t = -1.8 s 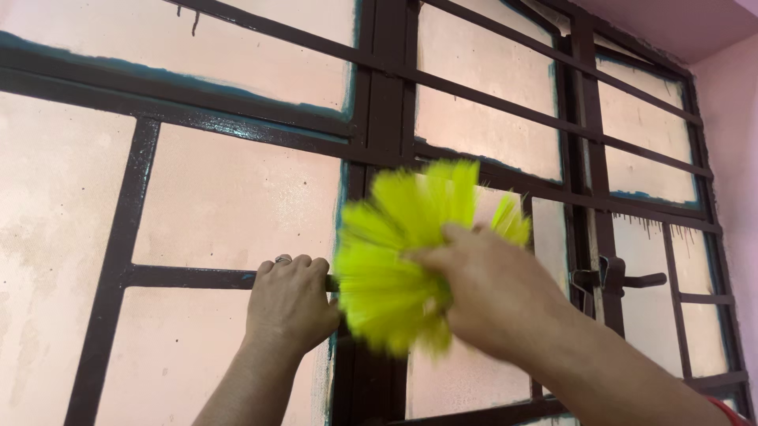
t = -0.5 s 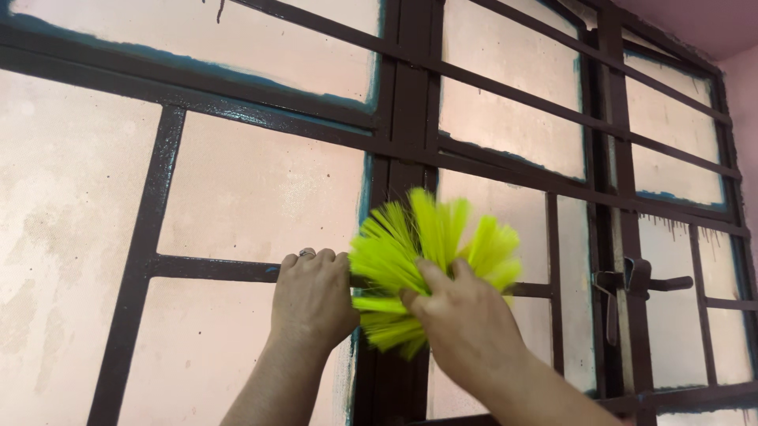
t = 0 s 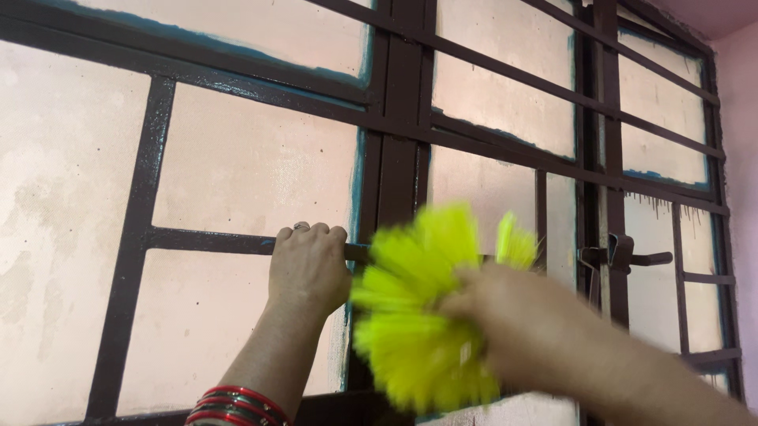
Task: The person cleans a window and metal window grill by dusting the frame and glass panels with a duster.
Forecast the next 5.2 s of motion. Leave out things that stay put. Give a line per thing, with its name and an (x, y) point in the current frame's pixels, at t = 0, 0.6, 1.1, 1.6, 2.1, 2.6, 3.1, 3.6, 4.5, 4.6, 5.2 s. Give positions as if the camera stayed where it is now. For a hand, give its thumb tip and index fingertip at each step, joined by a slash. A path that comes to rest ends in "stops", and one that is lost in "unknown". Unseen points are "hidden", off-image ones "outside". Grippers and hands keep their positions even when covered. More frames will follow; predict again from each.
neon yellow-green bristle duster: (436, 308) (401, 337) (433, 200) (427, 237) (417, 228) (420, 252) (435, 341) (395, 344) (396, 371) (400, 376) (408, 326)
left hand: (332, 264)/(331, 257) (330, 266)/(329, 255) (330, 267)/(330, 257) (350, 265)/(332, 220) (319, 382)/(275, 407) (338, 409)/(292, 424) (329, 406)/(281, 414) outside/(277, 414) outside/(277, 411) outside/(277, 412) (322, 413)/(278, 411)
right hand: (479, 351)/(445, 326) (448, 380)/(394, 355) (439, 253)/(421, 210) (457, 297)/(412, 235) (449, 282)/(396, 233) (454, 309)/(394, 273) (489, 382)/(413, 348) (432, 418)/(372, 368) outside/(371, 392) outside/(377, 399) (443, 403)/(390, 347)

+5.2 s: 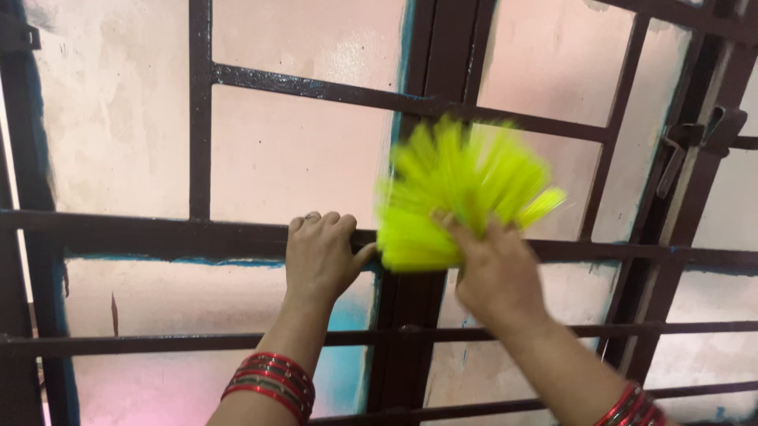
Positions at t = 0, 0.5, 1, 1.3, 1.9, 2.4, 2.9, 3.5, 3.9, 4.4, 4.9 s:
neon yellow-green bristle duster: (459, 199) (424, 345) (434, 257) (423, 327) (490, 184) (454, 199) (432, 291) (467, 265) (433, 335) (427, 294) (433, 340)
left hand: (380, 250)/(347, 243) (381, 253)/(347, 249) (361, 238)/(351, 238) (383, 251)/(350, 244) (372, 271)/(351, 267) (359, 331)/(329, 332) (358, 327)/(332, 322) (368, 331)/(336, 328) (366, 331)/(337, 322) (360, 333)/(337, 323) (357, 334)/(336, 324)
right hand: (476, 262)/(440, 213) (453, 394)/(422, 357) (452, 313)/(414, 272) (446, 370)/(408, 331) (478, 247)/(457, 203) (450, 258)/(430, 213) (431, 351)/(412, 308) (452, 328)/(448, 273) (454, 384)/(432, 330) (437, 345)/(412, 300) (457, 398)/(436, 345)

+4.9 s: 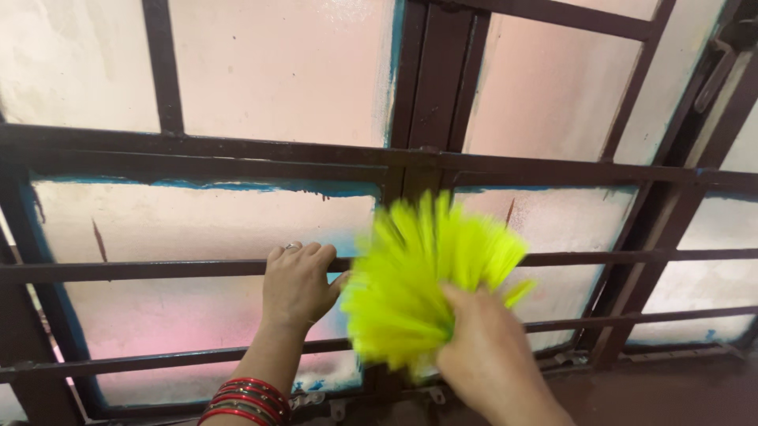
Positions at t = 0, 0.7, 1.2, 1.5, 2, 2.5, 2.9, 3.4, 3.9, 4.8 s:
neon yellow-green bristle duster: (430, 283) (404, 355) (427, 263) (412, 347) (435, 257) (501, 230) (431, 256) (401, 371) (423, 315) (409, 371)
left hand: (350, 273)/(328, 262) (354, 275)/(325, 268) (352, 277)/(325, 267) (356, 275)/(324, 269) (353, 277)/(326, 268) (354, 270)/(331, 256) (341, 345)/(331, 337) (337, 357)/(322, 344) (342, 357)/(328, 344) (332, 354)/(330, 337)
right hand: (451, 343)/(433, 289) (437, 382)/(415, 346) (443, 318)/(408, 262) (437, 376)/(412, 342) (436, 317)/(426, 254) (467, 305)/(486, 247) (423, 317)/(411, 265) (427, 422)/(390, 373) (430, 364)/(405, 319) (426, 417)/(392, 377)

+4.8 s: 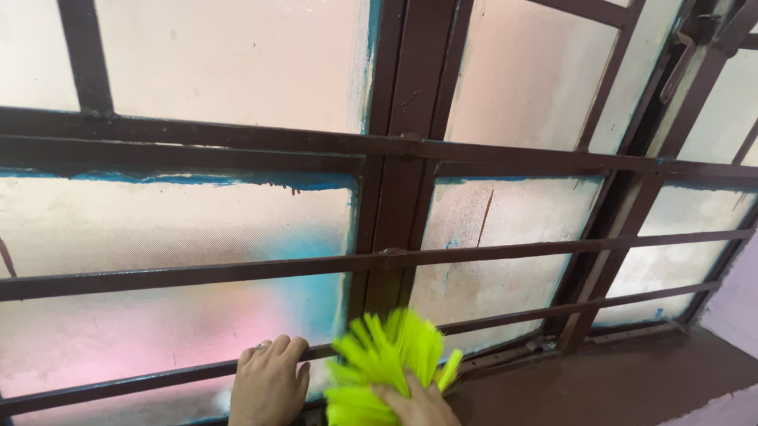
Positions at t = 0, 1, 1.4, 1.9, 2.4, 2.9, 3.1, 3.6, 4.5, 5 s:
neon yellow-green bristle duster: (388, 373) (399, 398) (403, 361) (466, 194) (506, 189) (471, 176) (399, 188) (483, 30) outside outside
left hand: (306, 366)/(302, 348) (310, 370)/(302, 355) (309, 362)/(307, 345) (258, 201)/(262, 156) (280, 155)/(244, 158) (268, 156)/(237, 162) (272, 150)/(241, 156) (259, 148)/(235, 172) outside outside
right hand: (409, 418)/(371, 380) outside/(392, 410) (410, 420)/(391, 382) (438, 274)/(440, 210) (456, 281)/(477, 223) (430, 260)/(452, 206) (409, 244)/(426, 185) (466, 163)/(466, 83) outside outside

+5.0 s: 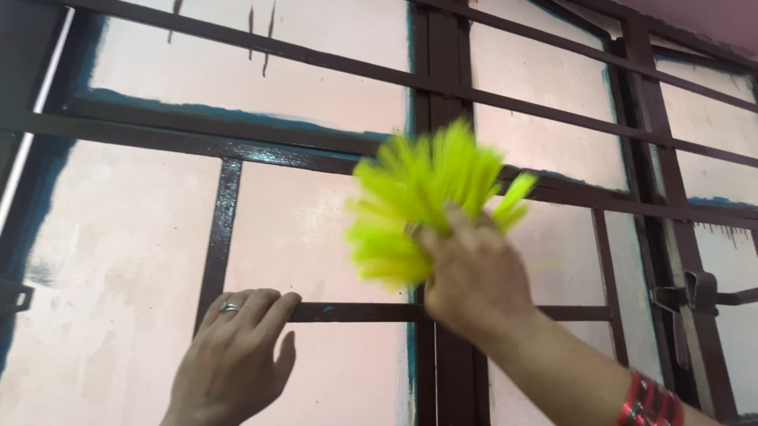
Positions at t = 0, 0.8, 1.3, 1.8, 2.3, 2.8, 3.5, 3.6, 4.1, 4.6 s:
neon yellow-green bristle duster: (434, 206) (404, 214) (401, 256) (472, 249) (477, 230) (506, 206) (504, 235) (504, 215) (490, 330) outside
left hand: (288, 337)/(292, 292) (289, 327)/(291, 289) (233, 260)/(201, 215) (354, 275)/(345, 268) (419, 294)/(392, 316) (416, 290)/(390, 314) (405, 287)/(390, 323) (420, 285)/(396, 313) (399, 326)/(394, 306) outside
right hand: (439, 267)/(415, 224) (421, 279)/(425, 213) (423, 311)/(388, 270) (478, 294)/(467, 261) (498, 281)/(475, 227) (510, 272)/(525, 238) (524, 304)/(525, 278) (512, 288)/(509, 231) (535, 395)/(506, 355) outside

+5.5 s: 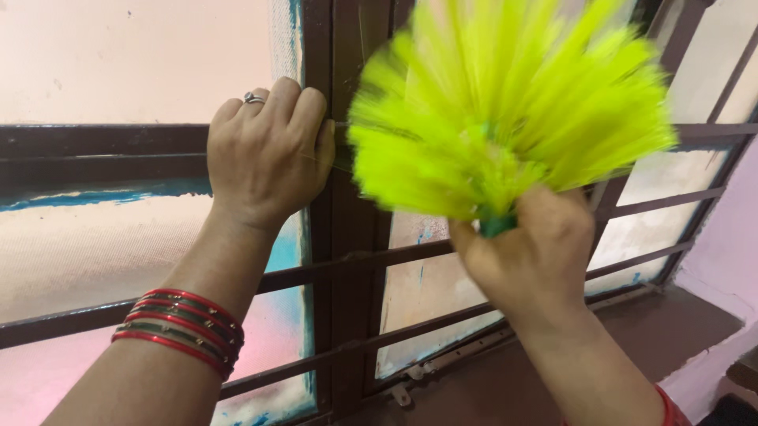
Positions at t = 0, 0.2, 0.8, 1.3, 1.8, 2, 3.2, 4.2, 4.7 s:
neon yellow-green bristle duster: (503, 116) (435, 164) (435, 210) outside outside (384, 26) (60, 54) outside outside
left hand: (320, 115)/(303, 122) (322, 113)/(309, 123) (340, 124)/(325, 129) outside outside outside outside outside outside
right hand: (447, 199)/(464, 151) (417, 237)/(418, 181) (424, 267)/(438, 229) (478, 90)/(508, 61) (451, 48)/outside (375, 118)/(337, 39) (158, 186)/(18, 68) outside (59, 56)/outside

